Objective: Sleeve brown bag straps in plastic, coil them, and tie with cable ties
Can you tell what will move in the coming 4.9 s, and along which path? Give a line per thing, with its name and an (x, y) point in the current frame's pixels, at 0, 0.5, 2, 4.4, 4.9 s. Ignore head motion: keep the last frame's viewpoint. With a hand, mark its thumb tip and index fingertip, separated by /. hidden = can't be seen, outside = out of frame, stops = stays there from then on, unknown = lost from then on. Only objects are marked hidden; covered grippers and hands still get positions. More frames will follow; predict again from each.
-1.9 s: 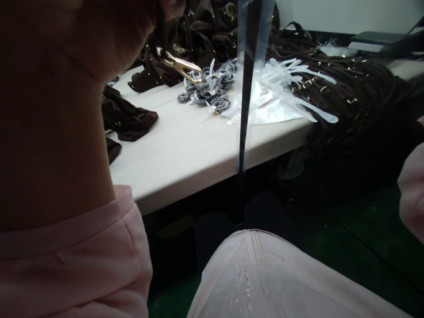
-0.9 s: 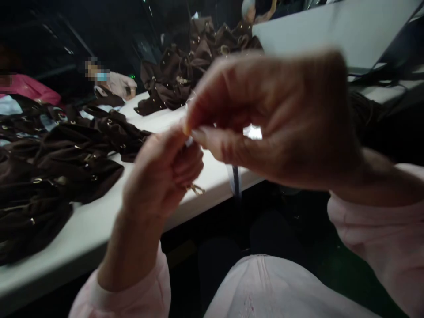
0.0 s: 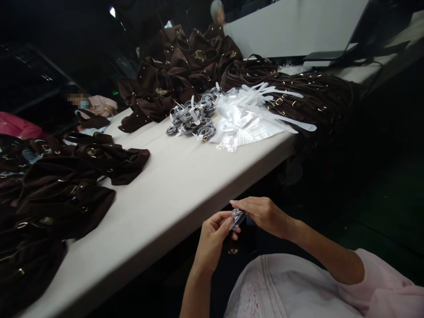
brown strap in clear plastic sleeve: (237, 217) (235, 222) (239, 239) hidden (227, 240)
left hand: (235, 217)/(237, 217) (229, 241)/(234, 240) (229, 245)/(233, 226) unknown
right hand: (242, 213)/(229, 205) (242, 214)/(232, 212) (235, 231)/(235, 248) unknown

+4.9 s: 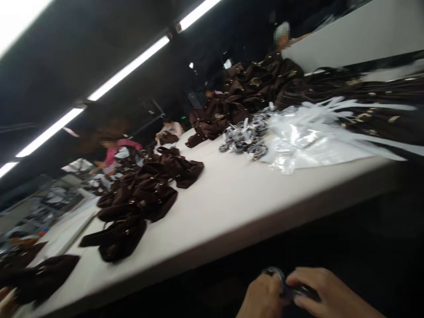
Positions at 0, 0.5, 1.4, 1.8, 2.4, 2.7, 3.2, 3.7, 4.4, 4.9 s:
brown strap in clear plastic sleeve: (278, 278) (279, 273) (257, 237) (275, 250) (296, 293) (263, 252) (266, 246) (293, 290) (261, 248) (264, 236)
left hand: (291, 305)/(285, 282) (277, 292)/(294, 273) (255, 237)/(264, 238) (276, 263)/(279, 248) (300, 307)/(314, 300) (254, 258)/(265, 247) (274, 262)/(270, 238) (303, 311)/outside (246, 242)/(257, 241) (267, 240)/(265, 229)
right hand: (300, 301)/(290, 295) (290, 258)/(277, 264) (291, 272)/(288, 290) (304, 292)/(299, 280) (297, 266)/(304, 287) (290, 278)/(274, 254) (289, 300)/(288, 297) (291, 273)/(294, 272) (294, 252)/(285, 248) (285, 251)/(283, 270)

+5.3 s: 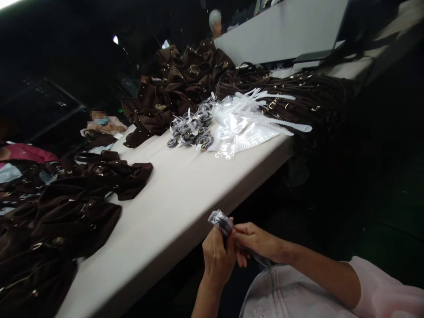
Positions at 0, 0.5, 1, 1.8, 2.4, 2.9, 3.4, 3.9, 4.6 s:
brown strap in clear plastic sleeve: (221, 223) (212, 213) (222, 226) (243, 261) (227, 273) (227, 251) (212, 254) (211, 259) (241, 275)
left hand: (229, 235)/(228, 223) (218, 221)/(220, 212) (223, 233)/(225, 220) (247, 274)/(247, 275) (214, 262)/(234, 274) (223, 255)/(230, 248) (200, 246)/(204, 243) (203, 243)/(205, 243) (230, 267)/(252, 280)
right hand: (228, 235)/(230, 249) (230, 229)/(225, 229) (233, 233)/(226, 245) (261, 209)/(246, 212) (242, 258)/(229, 247) (241, 228)/(232, 224) (266, 295)/outside (259, 304)/outside (237, 229)/(231, 238)

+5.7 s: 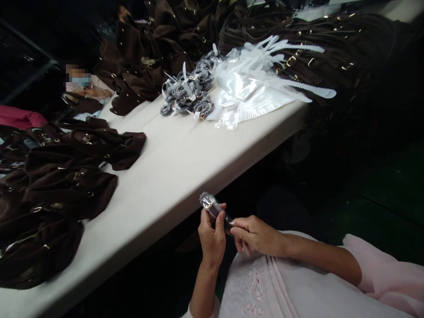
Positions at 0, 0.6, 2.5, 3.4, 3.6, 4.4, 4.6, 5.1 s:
brown strap in clear plastic sleeve: (213, 208) (228, 217) hidden hidden hidden (222, 205) (227, 205) (224, 206)
white plastic cable tie: (313, 89) (313, 89) (313, 89) (296, 97) (262, 194) (246, 210) stops
left hand: (222, 212)/(220, 205) (234, 230)/(232, 217) unknown
right hand: (228, 230)/(235, 241) (239, 217)/(232, 229) (260, 237)/(251, 227) (291, 91)/(293, 96) (258, 174)/(262, 174) (248, 206)/(253, 207) (247, 207)/(246, 205) (245, 210)/(242, 212)

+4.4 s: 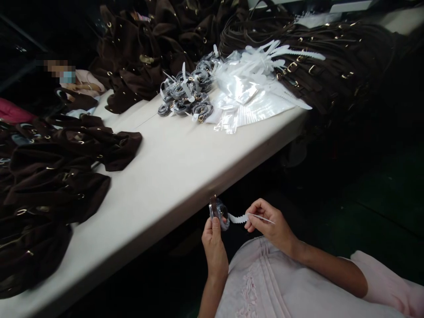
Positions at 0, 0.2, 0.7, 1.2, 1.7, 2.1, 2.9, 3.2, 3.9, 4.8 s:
brown strap in clear plastic sleeve: (219, 212) (224, 212) (221, 213) (221, 214) (219, 214) (219, 212) (230, 215) (228, 214) (228, 215) (238, 213)
white plastic cable tie: (244, 218) (247, 216) (247, 217) (250, 217) (247, 216) (248, 217) (250, 216) (246, 217) (248, 217) (248, 210)
left hand: (216, 217)/(224, 222) (219, 216)/(228, 221) (216, 217)/(226, 222) (214, 218)/(223, 222) (214, 218)/(223, 223) (215, 218)/(224, 220) (231, 222)/(234, 220) (223, 219)/(231, 221) (229, 223)/(229, 220) (239, 224)/(230, 213)
right hand: (246, 215)/(250, 215) (244, 216)/(244, 213) (242, 219)/(239, 219) (249, 217)/(242, 219) (248, 218)/(242, 219) (246, 218)/(243, 218) (240, 216)/(237, 212) (243, 217)/(242, 221) (243, 218)/(240, 222) (242, 215)/(249, 221)

